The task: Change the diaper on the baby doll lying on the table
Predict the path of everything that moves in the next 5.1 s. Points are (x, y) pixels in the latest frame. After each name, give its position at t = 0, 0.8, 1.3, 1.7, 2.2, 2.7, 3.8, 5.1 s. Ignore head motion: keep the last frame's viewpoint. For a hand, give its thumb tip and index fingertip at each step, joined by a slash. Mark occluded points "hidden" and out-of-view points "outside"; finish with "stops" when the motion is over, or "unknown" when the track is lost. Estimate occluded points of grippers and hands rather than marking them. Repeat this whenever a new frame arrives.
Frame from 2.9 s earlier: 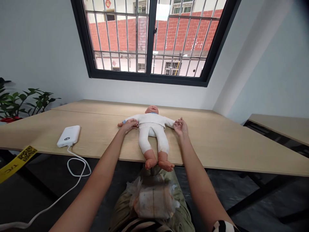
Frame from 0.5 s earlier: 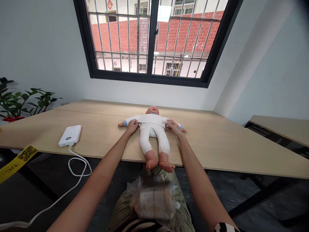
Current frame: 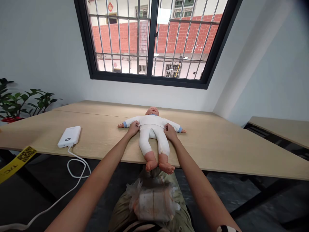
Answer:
white disposable diaper: (154, 202) (154, 202) (154, 202) (154, 202) (154, 202) (154, 203) (166, 202) (165, 211)
left hand: (140, 127)/(138, 126) (141, 123)/(138, 126) (141, 122)/(138, 124) (141, 125)/(138, 125) (140, 126)/(139, 125) (146, 189)/(140, 204) (147, 206)/(153, 189) outside
right hand: (165, 130)/(164, 128) (166, 126)/(166, 127) (166, 125)/(165, 126) (165, 127)/(166, 128) (167, 126)/(169, 128) (169, 188)/(175, 204) (180, 227)/(171, 218) (172, 175)/(170, 176)

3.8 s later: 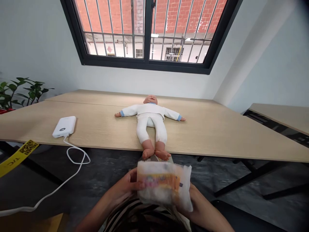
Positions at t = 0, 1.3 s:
white disposable diaper: (163, 184) (162, 192)
left hand: (143, 189)/(150, 174) outside
right hand: (175, 205)/(167, 198) (169, 160)/(168, 161)

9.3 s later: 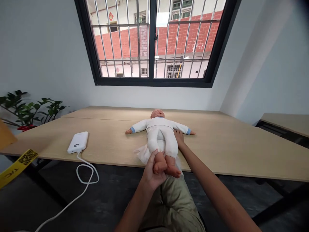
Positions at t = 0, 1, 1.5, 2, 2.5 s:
white disposable diaper: (149, 154) (160, 156) (158, 154) stops
left hand: (158, 150)/(164, 156) (146, 161)/(139, 151) (139, 160)/(135, 151) (144, 162)/(137, 152) (142, 160)/(136, 151)
right hand: (173, 133)/(173, 132) (173, 149)/(178, 143) (166, 163)/(166, 152) (157, 173)/(152, 161) (173, 170)/(163, 163)

